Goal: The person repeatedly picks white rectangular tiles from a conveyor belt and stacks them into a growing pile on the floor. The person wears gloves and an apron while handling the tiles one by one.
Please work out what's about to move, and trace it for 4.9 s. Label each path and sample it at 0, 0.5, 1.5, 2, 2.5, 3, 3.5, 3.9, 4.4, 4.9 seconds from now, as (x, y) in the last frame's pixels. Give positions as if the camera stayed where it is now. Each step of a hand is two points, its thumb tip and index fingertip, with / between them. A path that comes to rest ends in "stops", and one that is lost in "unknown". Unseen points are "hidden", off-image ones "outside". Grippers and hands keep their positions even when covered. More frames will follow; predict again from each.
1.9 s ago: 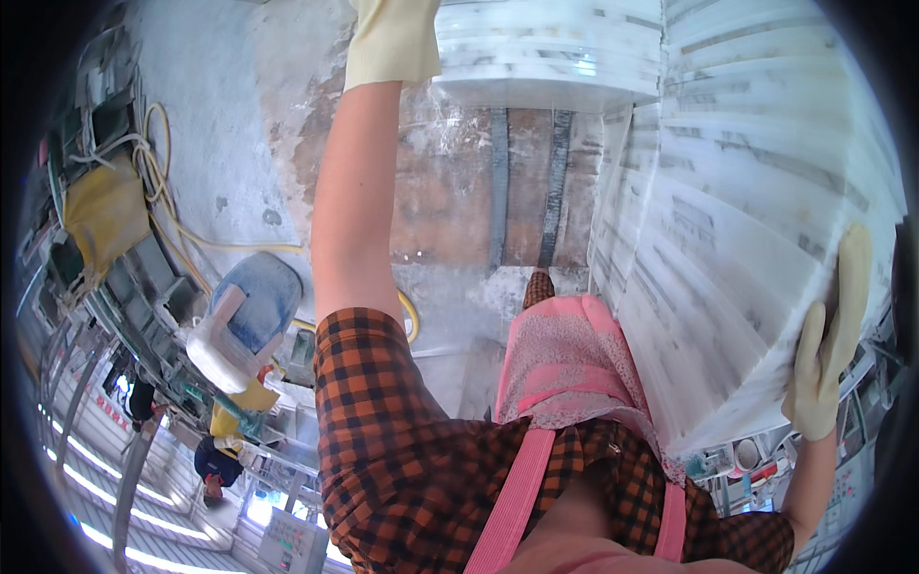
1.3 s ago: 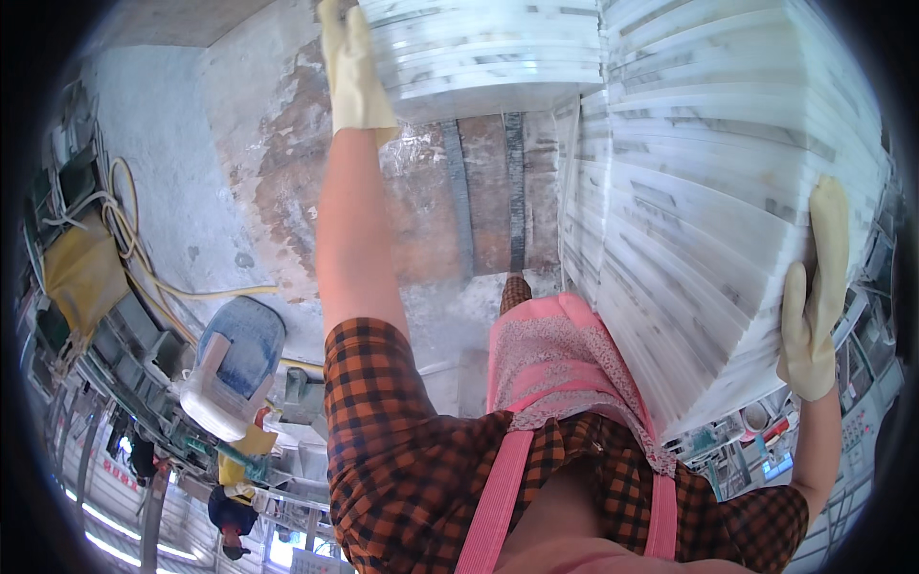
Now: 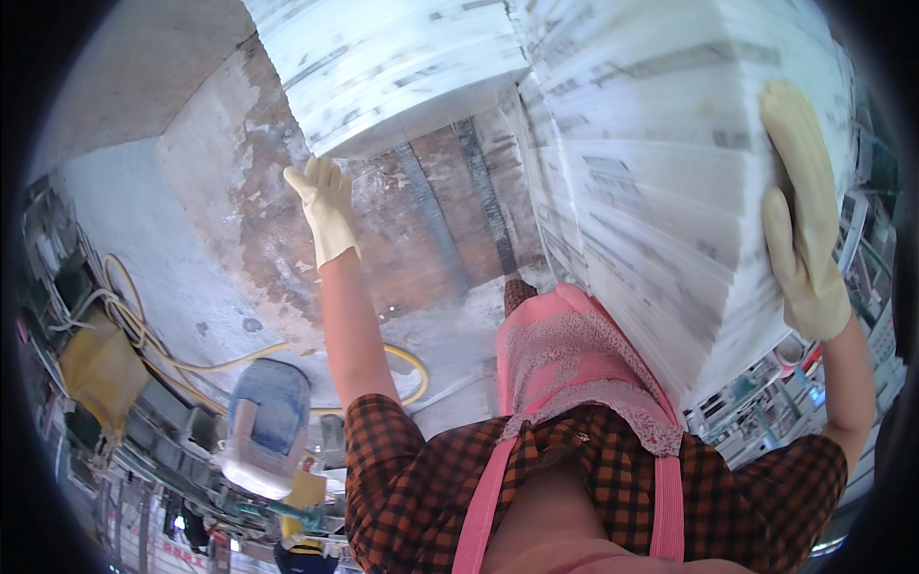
white marble tile: (424, 115) (422, 115) (381, 132) stops
white marble tile: hidden hidden hidden (615, 485) (615, 485) (596, 486) (612, 501) (621, 528) (630, 551) (538, 573)
left hand: (290, 164)/(312, 156) (316, 131)/(319, 130) (438, 375)/(441, 374) (556, 426)/(559, 419) (627, 500)/(628, 495) (630, 480)/(638, 471) (638, 502)/(632, 496) (641, 522)/(631, 525) (633, 554)/(633, 546) outside/(533, 573)
right hand: (780, 188)/(767, 105) (758, 178)/(744, 94) (749, 174)/(758, 106) (354, 205)/(285, 193) (464, 417)/(442, 411) (552, 453)/(535, 451) (551, 453)/(536, 450) (559, 453)/(546, 446) (548, 443)/(547, 428) outside

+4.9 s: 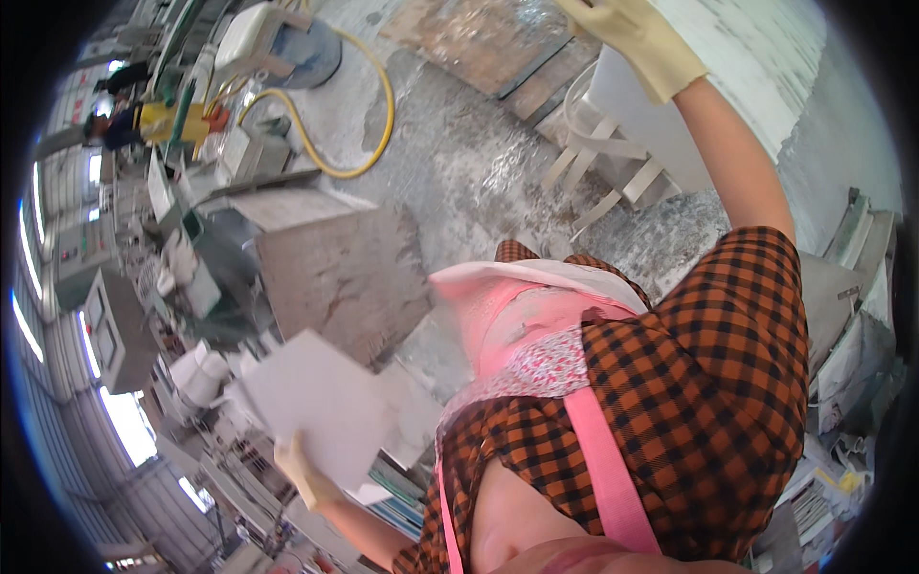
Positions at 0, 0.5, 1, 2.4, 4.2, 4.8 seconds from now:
white marble tile: (319, 405) (462, 13) outside (600, 3) outside outside
left hand: (299, 433)/(292, 425) (426, 37)/(425, 38) outside outside outside (432, 73)/(429, 91)

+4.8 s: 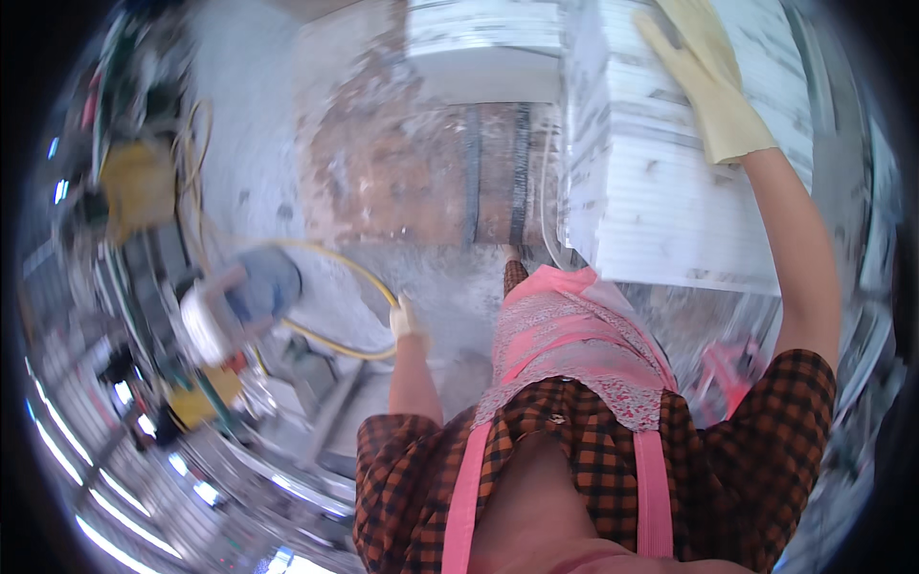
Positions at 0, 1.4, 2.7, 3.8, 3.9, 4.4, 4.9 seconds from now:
grey and white marble tile: hidden (538, 533) (525, 531) outside outside (380, 437) (361, 125)
left hand: (400, 293)/(410, 303) (556, 531)/(564, 528) (555, 536)/(548, 535) outside outside (373, 440)/(366, 435) (367, 153)/(370, 150)
right hand: (654, 18)/outside (586, 335)/(577, 315) (597, 363)/(592, 349) (486, 359)/(496, 346) (449, 345)/(456, 325) (469, 99)/(447, 64) outside

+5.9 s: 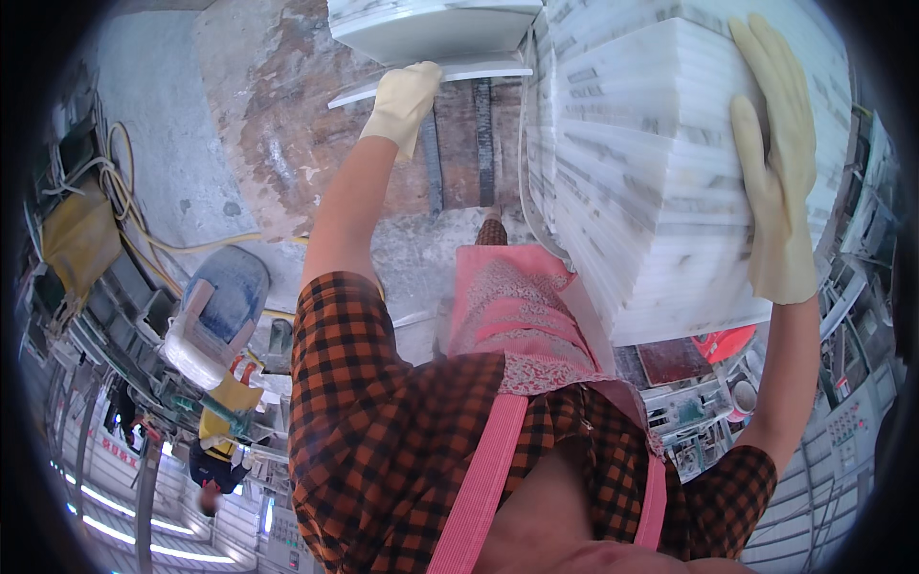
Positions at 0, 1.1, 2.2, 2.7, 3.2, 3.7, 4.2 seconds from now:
grey and white marble tile: (438, 77) (433, 45) stops
left hand: (419, 87)/(422, 86) (348, 61)/(356, 54) (366, 256)/(372, 251) (532, 397)/(524, 396) (558, 440)/(559, 434) (553, 488)/(555, 488) (542, 487)/(541, 483)
right hand: (745, 94)/(727, 27) (785, 163)/(794, 118) (751, 129)/(761, 63) (686, 90)/(685, 19) (475, 320)/(461, 308) (608, 347)/(603, 332) (650, 406)/(652, 391)

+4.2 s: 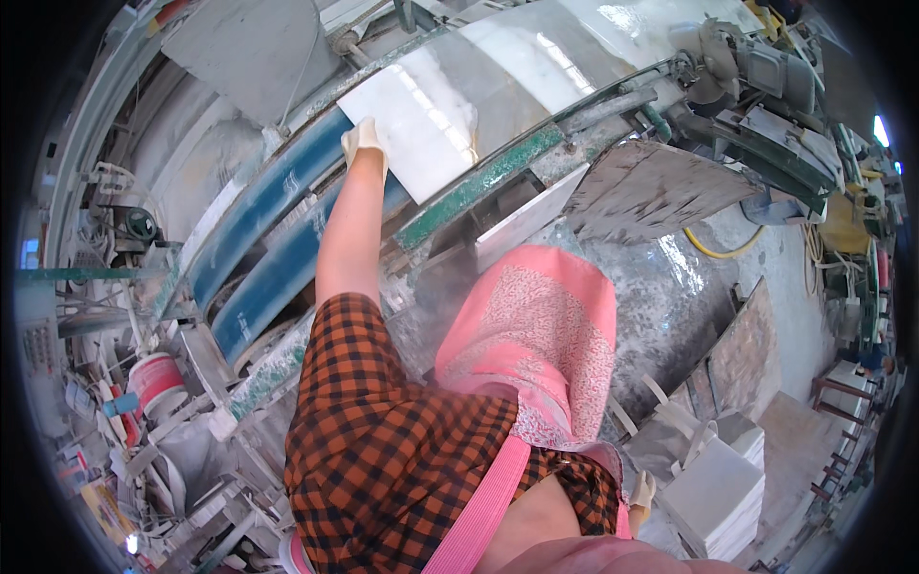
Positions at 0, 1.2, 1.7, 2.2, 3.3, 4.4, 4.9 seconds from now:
white veined marble tile: (416, 122) (362, 12) (686, 202) (783, 314) (747, 436) (748, 438) (753, 450)
left hand: (371, 120)/(364, 121) outside (751, 242)/(741, 238) (795, 332)/(794, 323) (742, 420)/(742, 424) (750, 389)/(744, 390) (743, 395)/(738, 396)
right hand: (641, 470)/(643, 469) (707, 440)/(697, 441) (779, 484)/(782, 480) (774, 513)/(774, 514) (752, 511)/(754, 516) unknown

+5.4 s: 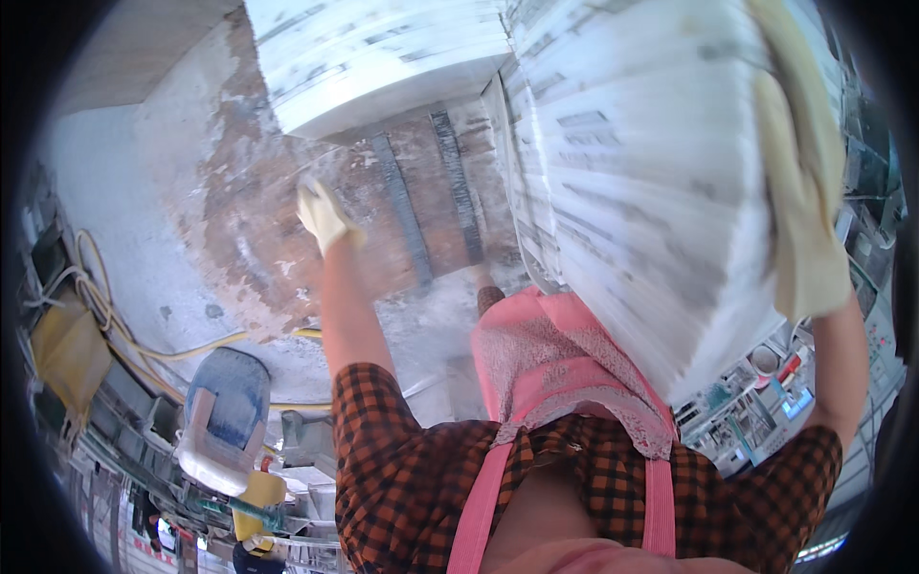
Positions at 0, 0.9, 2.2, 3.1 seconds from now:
left hand: (319, 186)/(308, 182) (564, 424)/(567, 417) (671, 429)/(667, 425) (577, 492)/(581, 493)
right hand: (756, 87)/(757, 12) (401, 148)/(299, 78) (581, 348)/(568, 341) (636, 329)/(630, 309)

